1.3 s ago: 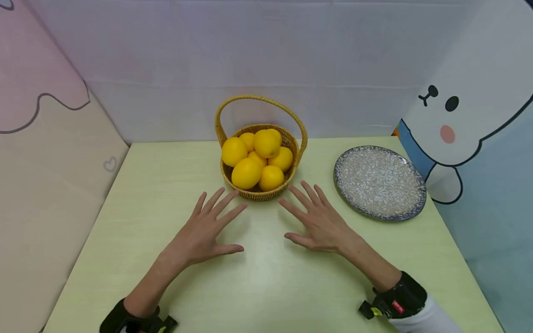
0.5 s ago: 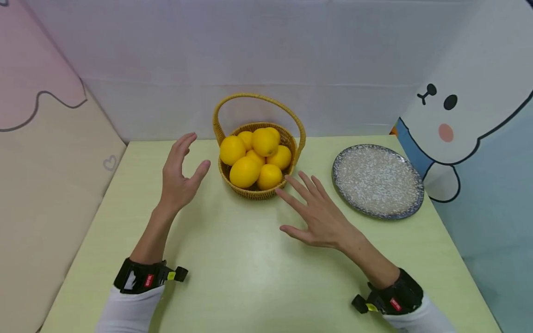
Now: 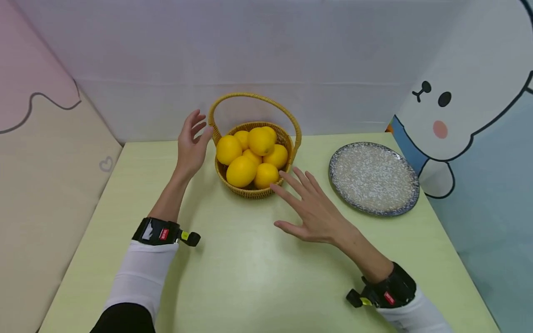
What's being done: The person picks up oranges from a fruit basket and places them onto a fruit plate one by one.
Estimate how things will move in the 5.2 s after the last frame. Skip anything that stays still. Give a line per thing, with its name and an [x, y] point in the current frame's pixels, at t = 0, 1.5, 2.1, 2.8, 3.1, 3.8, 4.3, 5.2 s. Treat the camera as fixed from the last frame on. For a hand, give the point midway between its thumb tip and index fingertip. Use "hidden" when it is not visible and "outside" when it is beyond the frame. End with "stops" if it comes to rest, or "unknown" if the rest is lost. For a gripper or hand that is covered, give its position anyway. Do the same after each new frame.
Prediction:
wicker basket with handle: [255, 161] [252, 165] [251, 170] stops
large yellow citrus fruit: [242, 171] [242, 184] [246, 189] [248, 186] [250, 184] [257, 186] [277, 181] [348, 161]
large yellow citrus fruit: [261, 142] [256, 146] [252, 149] stops
large yellow citrus fruit: [229, 150] [226, 163] [225, 170] stops
left hand: [206, 118] [210, 131] [206, 142] stops
right hand: [271, 204] [232, 191] [235, 196] [238, 194] [239, 191] [246, 195] [270, 187] [342, 159]

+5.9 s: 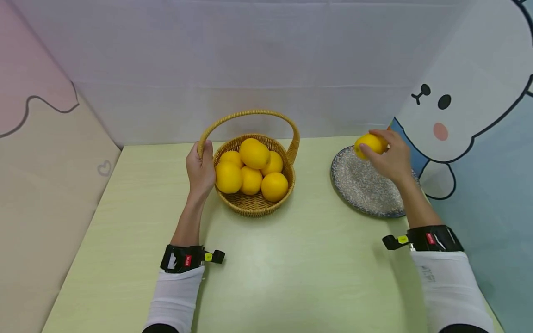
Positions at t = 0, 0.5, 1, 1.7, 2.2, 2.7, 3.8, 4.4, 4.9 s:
right hand: [365, 140] [364, 139] [364, 141] [363, 143] [364, 142] [367, 138] [337, 160] [301, 178] [268, 175]

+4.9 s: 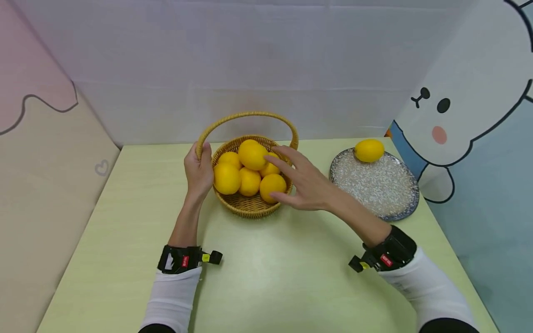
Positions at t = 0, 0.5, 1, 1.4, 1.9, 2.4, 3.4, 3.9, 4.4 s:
large yellow citrus fruit: [253, 155] [253, 155] [253, 155] [253, 154] [252, 155] [252, 154] [259, 163] [261, 171] [276, 174]
right hand: [266, 176] [253, 163] [249, 155] [247, 156] [246, 156] [249, 156] [255, 165] [257, 174] [272, 178]

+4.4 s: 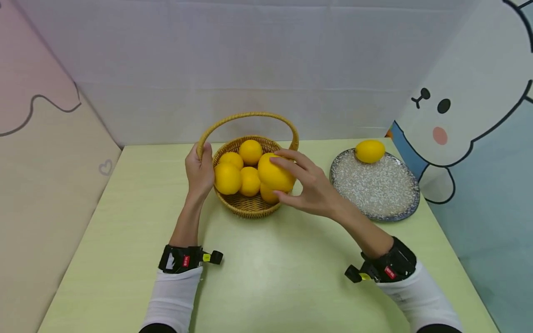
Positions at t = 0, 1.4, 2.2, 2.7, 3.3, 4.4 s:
large yellow citrus fruit: [277, 173] [343, 161] [381, 156] [398, 154] [402, 159] [395, 163]
right hand: [272, 177] [339, 163] [375, 156] [394, 152] [400, 156] [394, 159]

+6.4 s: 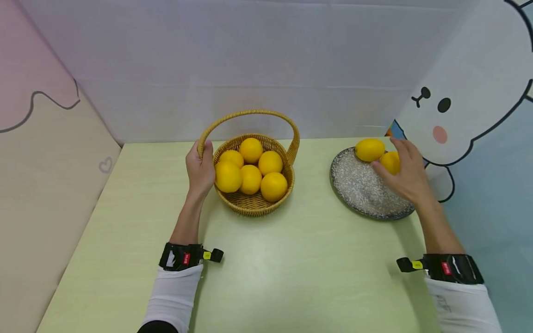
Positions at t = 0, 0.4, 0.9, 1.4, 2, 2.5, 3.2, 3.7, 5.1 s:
large yellow citrus fruit: [228, 177] [228, 177] [228, 177] [228, 177] [228, 177] [228, 177] [228, 177] [228, 176] [239, 168]
right hand: [382, 151] [368, 153] [340, 159] [311, 166] [280, 177] [257, 180] [231, 176] [225, 177] [234, 170]

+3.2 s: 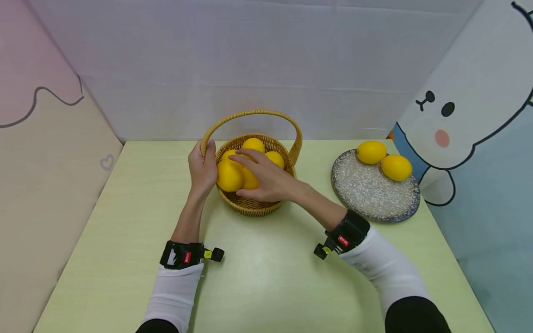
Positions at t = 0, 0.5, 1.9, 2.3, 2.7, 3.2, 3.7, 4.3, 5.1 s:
large yellow citrus fruit: [230, 176] [230, 175] [241, 168] [247, 170] [249, 174] [262, 171] [279, 171] [309, 167] [342, 157]
right hand: [234, 176] [227, 177] [237, 169] [241, 172] [245, 176] [258, 174] [275, 173] [306, 169] [339, 158]

